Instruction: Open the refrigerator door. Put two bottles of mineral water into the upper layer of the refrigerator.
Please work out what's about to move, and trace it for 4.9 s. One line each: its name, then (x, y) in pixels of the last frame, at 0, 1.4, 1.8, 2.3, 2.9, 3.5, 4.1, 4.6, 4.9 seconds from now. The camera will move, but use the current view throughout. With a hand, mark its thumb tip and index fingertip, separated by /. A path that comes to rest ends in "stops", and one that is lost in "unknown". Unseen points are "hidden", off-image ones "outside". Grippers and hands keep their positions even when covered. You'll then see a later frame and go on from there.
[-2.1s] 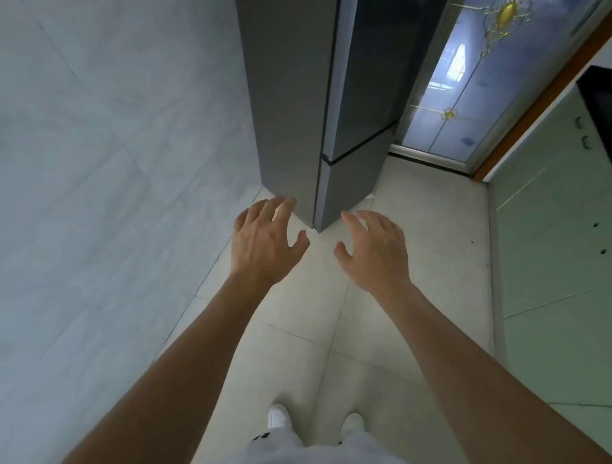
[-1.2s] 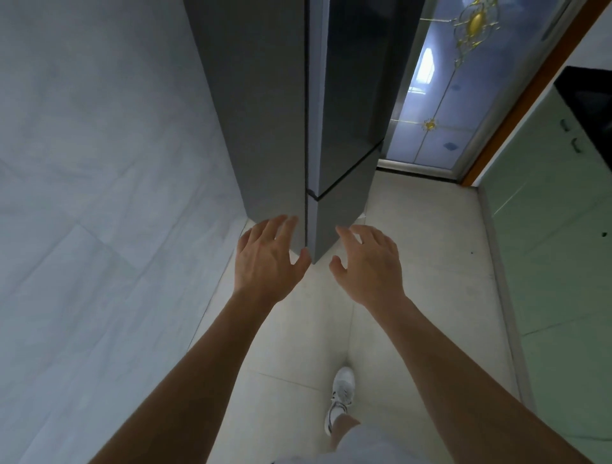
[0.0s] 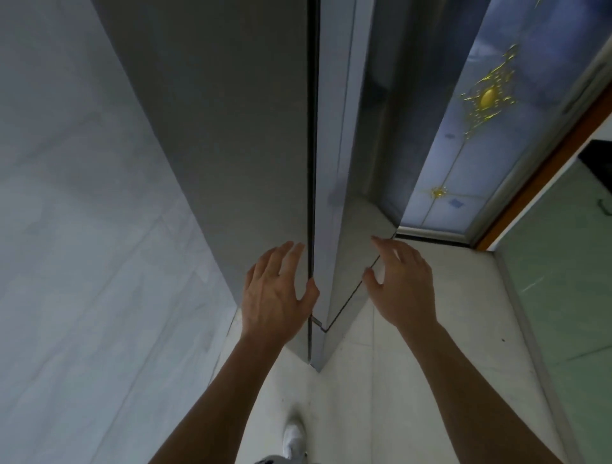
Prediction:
gray upper refrigerator door: (373, 134) outside (435, 31) (531, 103) (574, 93) (568, 61) stops
left hand: (314, 278)/(298, 248) (330, 183)/(337, 130) (349, 193)/(364, 146) (414, 197)/(445, 168) (502, 187)/(545, 150) (528, 166)/(565, 123) (543, 147)/(562, 106) (559, 144)/(576, 103) outside
right hand: (371, 270)/(378, 241) (335, 70)/(321, 40) (370, 86)/(349, 51) outside (585, 203)/(597, 165) (594, 181)/outside (589, 157)/(604, 114) (600, 140)/outside outside

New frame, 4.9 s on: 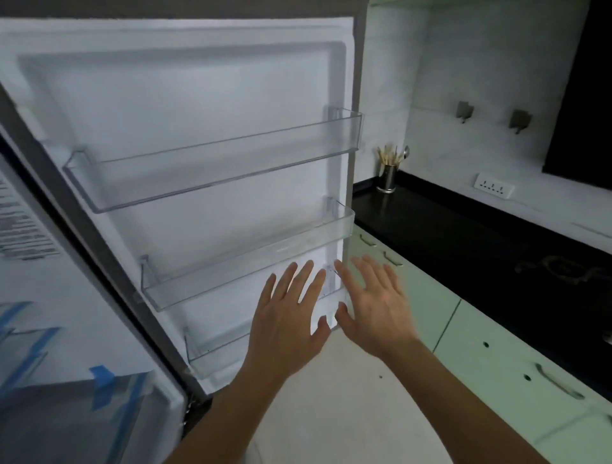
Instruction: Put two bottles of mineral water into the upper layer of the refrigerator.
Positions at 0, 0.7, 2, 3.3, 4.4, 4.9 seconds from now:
left hand: (328, 311)/(319, 274) (467, 419)/(473, 371) unknown
right hand: (340, 308)/(343, 265) (498, 452)/(513, 409) unknown

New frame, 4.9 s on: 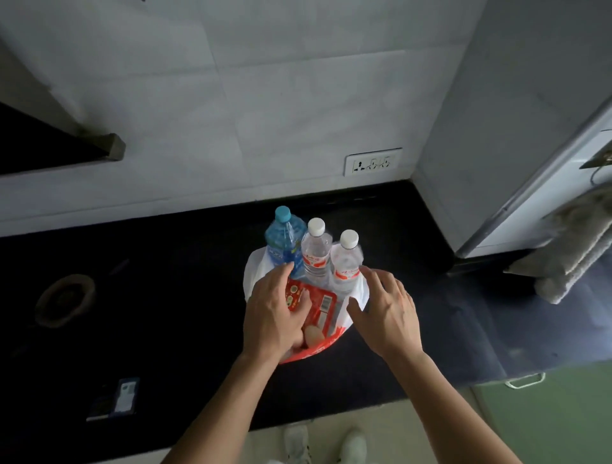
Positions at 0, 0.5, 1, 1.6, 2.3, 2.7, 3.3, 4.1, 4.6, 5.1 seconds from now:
clear water bottle with red-white label: (316, 252) (316, 253) (318, 255) (312, 248) (319, 294) (287, 304) (228, 341) outside hidden hidden
clear water bottle with red-white label: (346, 264) (347, 263) (354, 258) (374, 253) (387, 292) (365, 302) (300, 301) outside hidden hidden
left hand: (309, 292)/(293, 264) (329, 254)/(303, 234) (334, 256)/(307, 237) (323, 243)/(306, 224) (352, 305)/(337, 278) (316, 316)/(298, 285) (255, 349)/(225, 329) outside unknown
right hand: (349, 303)/(363, 270) (326, 273)/(357, 246) (329, 266)/(356, 248) (353, 266)/(369, 242) (355, 304)/(368, 276) (331, 317)/(348, 286) (269, 336)/(281, 300) outside unknown

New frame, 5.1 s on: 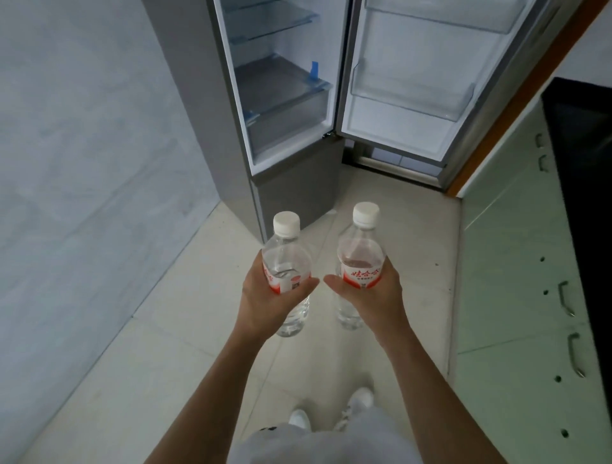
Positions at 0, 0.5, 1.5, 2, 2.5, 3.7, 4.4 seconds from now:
clear water bottle with red-white label: (288, 276) (309, 168) (298, 68) (279, 40) (280, 15) outside outside
clear water bottle with red-white label: (359, 267) (356, 159) (336, 60) (312, 36) (309, 15) outside outside
left hand: (313, 277)/(288, 252) (326, 176)/(299, 168) (311, 80)/(289, 78) (292, 57)/(274, 54) (292, 26)/(273, 35) outside outside
right hand: (325, 278)/(353, 250) (327, 180)/(347, 157) (320, 95)/(331, 72) (301, 68)/(311, 55) (295, 47)/(304, 30) outside outside

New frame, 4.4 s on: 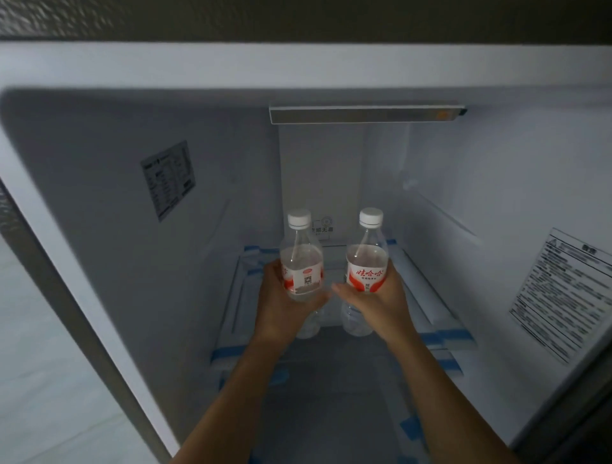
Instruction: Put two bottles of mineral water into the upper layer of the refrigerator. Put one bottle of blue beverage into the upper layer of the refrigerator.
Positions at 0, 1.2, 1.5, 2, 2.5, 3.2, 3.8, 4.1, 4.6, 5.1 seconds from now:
clear water bottle with red-white label: (303, 275) (286, 229) (287, 229) (287, 229) (287, 229) (287, 229) hidden hidden hidden hidden
clear water bottle with red-white label: (365, 273) (331, 231) (330, 230) (330, 230) (330, 230) (330, 230) hidden hidden hidden hidden
left hand: (330, 297)/(295, 266) (299, 269)/(282, 253) (300, 272)/(282, 255) (318, 346)/(304, 314) outside/(326, 403) outside unknown
right hand: (333, 289)/(359, 262) (315, 274)/(334, 268) (321, 277)/(343, 269) (352, 338)/(364, 314) outside/(388, 428) outside unknown

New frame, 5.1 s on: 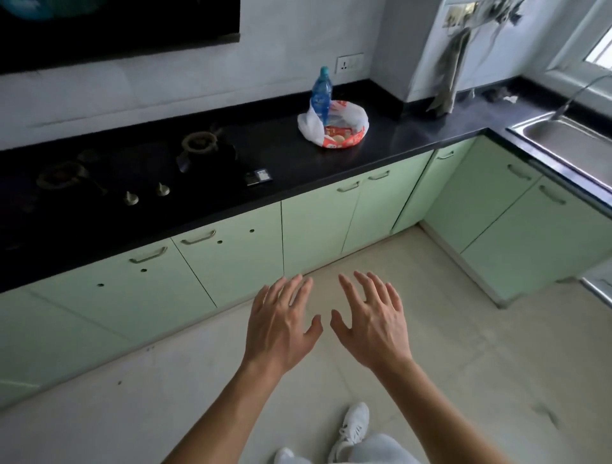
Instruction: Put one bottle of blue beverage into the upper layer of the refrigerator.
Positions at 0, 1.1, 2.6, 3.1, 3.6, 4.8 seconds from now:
blue beverage bottle: (321, 97) (321, 97) (321, 97) (321, 97) (321, 99) (348, 59)
left hand: (317, 316)/(306, 283) (416, 185)/(404, 169) (352, 106)/(337, 101) (340, 102)/(328, 96) (333, 102)/(313, 94) (366, 47)/(351, 42)
right hand: (332, 313)/(346, 279) (434, 190)/(439, 176) (363, 103)/(361, 101) (350, 107)/(346, 101) (338, 121)/(334, 117) (357, 65)/(348, 67)

